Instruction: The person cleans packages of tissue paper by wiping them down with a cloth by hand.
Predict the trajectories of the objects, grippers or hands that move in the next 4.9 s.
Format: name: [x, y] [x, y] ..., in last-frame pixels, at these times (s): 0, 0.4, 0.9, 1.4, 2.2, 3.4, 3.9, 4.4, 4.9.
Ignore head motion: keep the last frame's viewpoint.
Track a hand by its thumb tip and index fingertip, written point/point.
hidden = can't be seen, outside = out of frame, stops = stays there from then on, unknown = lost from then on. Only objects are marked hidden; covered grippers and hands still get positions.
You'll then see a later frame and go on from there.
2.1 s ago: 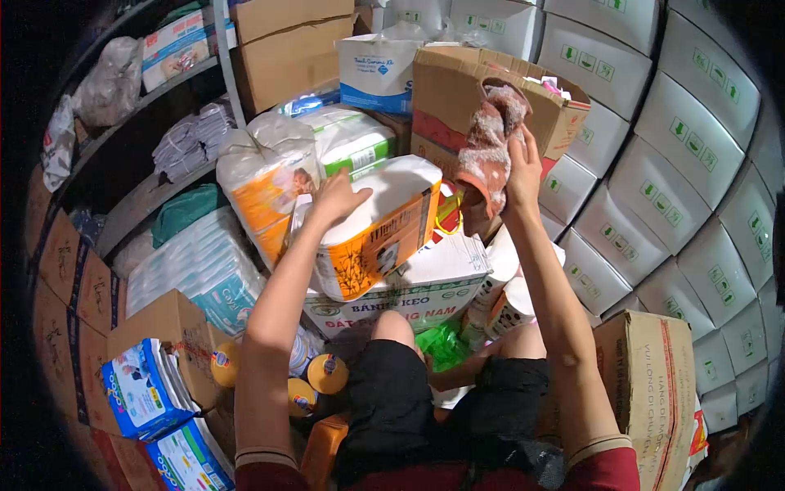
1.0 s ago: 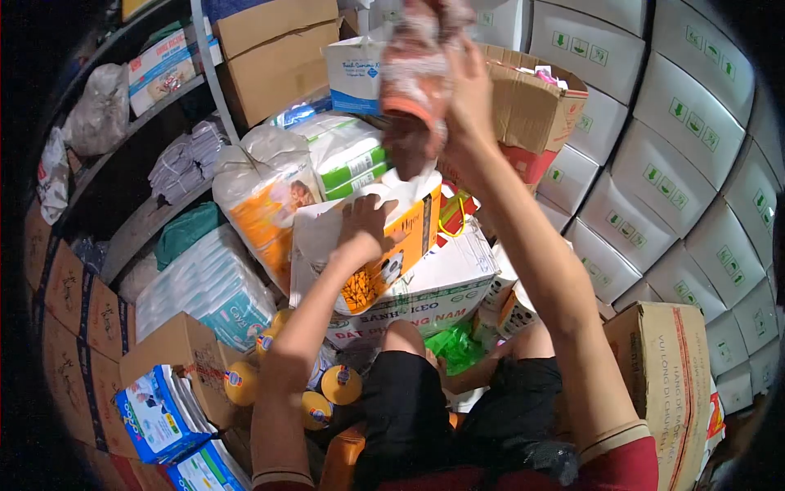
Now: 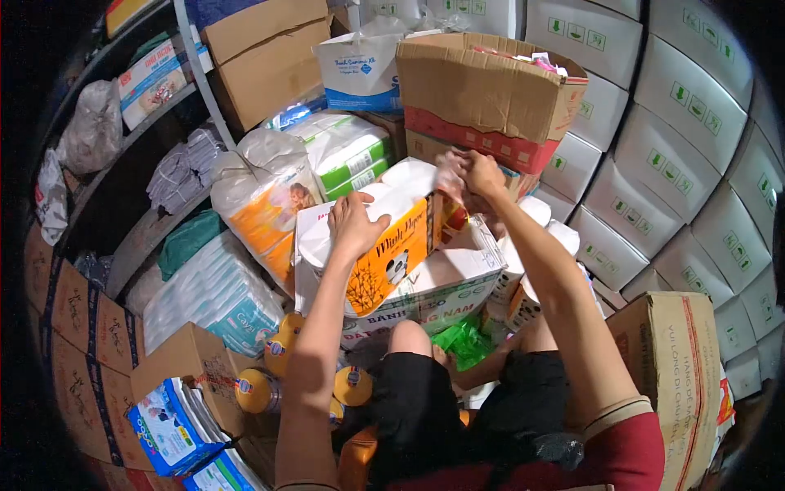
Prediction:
pink and white patterned cloth: [454, 179] [398, 146] [366, 211] [310, 274] [398, 190] [464, 169] [470, 243] [486, 231] [470, 232]
orange panda toilet paper pack: [374, 239] [376, 249] [361, 255] [374, 238] [376, 249] [378, 237] [398, 236] [399, 235] [375, 234]
left hand: [387, 220]/[367, 200] [383, 219]/[359, 192] [292, 223]/[304, 216] [273, 239]/[299, 222] [371, 194]/[348, 181] [391, 244]/[372, 185] [402, 254]/[388, 183] [384, 215]/[376, 188] [356, 189]/[345, 201]
right hand: [456, 165]/[463, 152] [403, 137]/[397, 101] [367, 203]/[368, 178] [300, 280]/[285, 244] [371, 186]/[380, 160] [483, 168]/[485, 147] [482, 240]/[493, 222] [482, 240]/[492, 226] [474, 239]/[484, 223]

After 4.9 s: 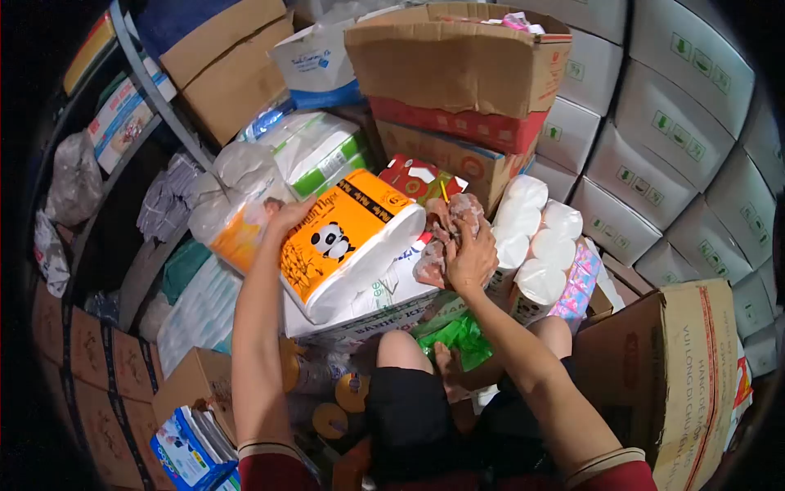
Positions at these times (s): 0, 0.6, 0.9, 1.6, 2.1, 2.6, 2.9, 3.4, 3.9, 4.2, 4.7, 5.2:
pink and white patterned cloth: [446, 233] [449, 231] [451, 233] [321, 254] [361, 207] [399, 217] [436, 237] [343, 235] [368, 197] [416, 206] [374, 200] [343, 237]
left hand: [320, 199]/[315, 211] [373, 191]/[354, 187] [350, 201]/[334, 188] [314, 238]/[301, 220] [314, 230]/[306, 218] [315, 229]/[306, 216] [313, 230]/[303, 217] [315, 238]/[302, 222] [308, 231]/[303, 218] [308, 230]/[304, 217] [306, 230]/[302, 217] [284, 220]/[270, 212]
right hand: [452, 241]/[461, 222] [451, 242]/[459, 222] [452, 243]/[459, 223] [314, 233]/[326, 206] [349, 198]/[366, 175] [405, 209]/[429, 192] [440, 213]/[457, 202] [322, 238]/[326, 211] [363, 185]/[381, 170] [413, 194]/[431, 189] [375, 181]/[395, 155] [373, 206]/[383, 199]

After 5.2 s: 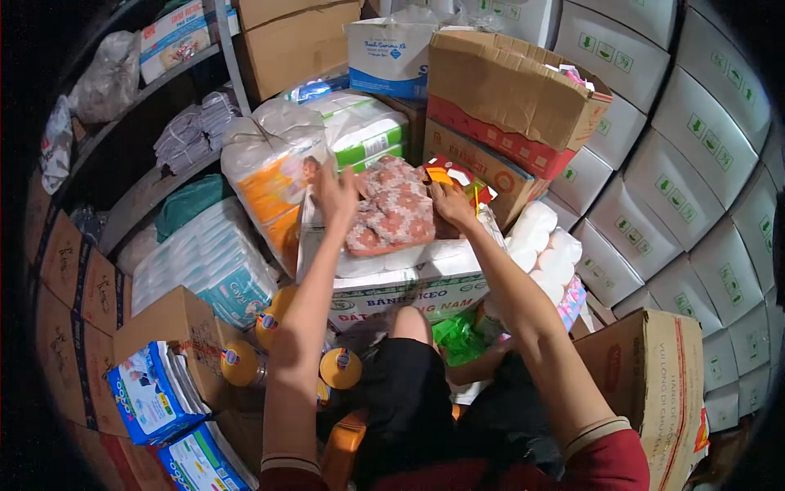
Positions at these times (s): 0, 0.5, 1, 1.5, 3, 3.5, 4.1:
pink and white patterned cloth: [390, 206] [366, 198] [340, 203] [338, 196] [313, 260] [377, 209] [361, 198]
left hand: [350, 171]/[334, 162] [406, 190]/[390, 166] [336, 190]/[320, 179] [355, 184]/[341, 170] [312, 236]/[309, 224] [416, 211]/[412, 189] [375, 180]/[364, 165]
right hand: [429, 185]/[433, 183] [447, 177]/[445, 190] [435, 202]/[446, 188] stops

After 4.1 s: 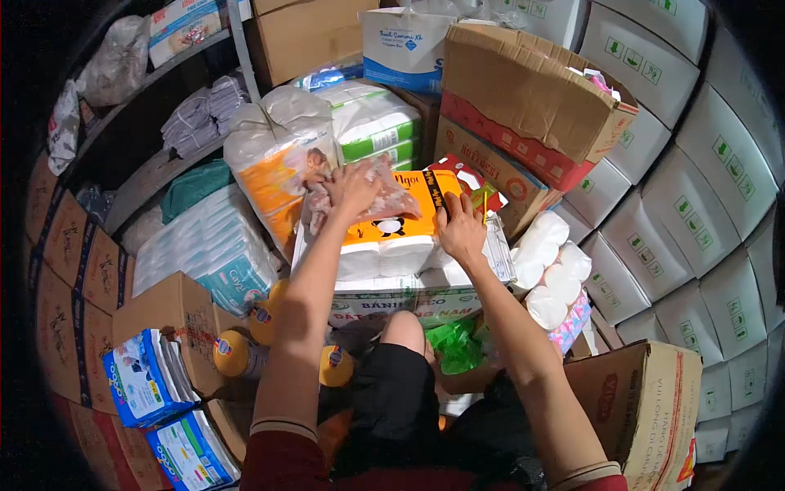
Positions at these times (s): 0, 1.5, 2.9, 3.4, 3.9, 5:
pink and white patterned cloth: [362, 196] [353, 228] [426, 178] [411, 201] [434, 193] [406, 219]
orange panda toilet paper pack: [390, 223] [390, 222] [370, 236] [396, 224] [394, 225] [401, 226]
left hand: [377, 179]/[367, 163] [371, 225]/[354, 194] [346, 134]/[353, 129] [371, 197]/[363, 183] [376, 197]/[363, 179] [372, 200]/[359, 185]
right hand: [442, 212]/[451, 196] [442, 212]/[452, 196] [408, 166]/[414, 169] [384, 198]/[393, 176] [424, 171]/[439, 157] [384, 211]/[397, 184]

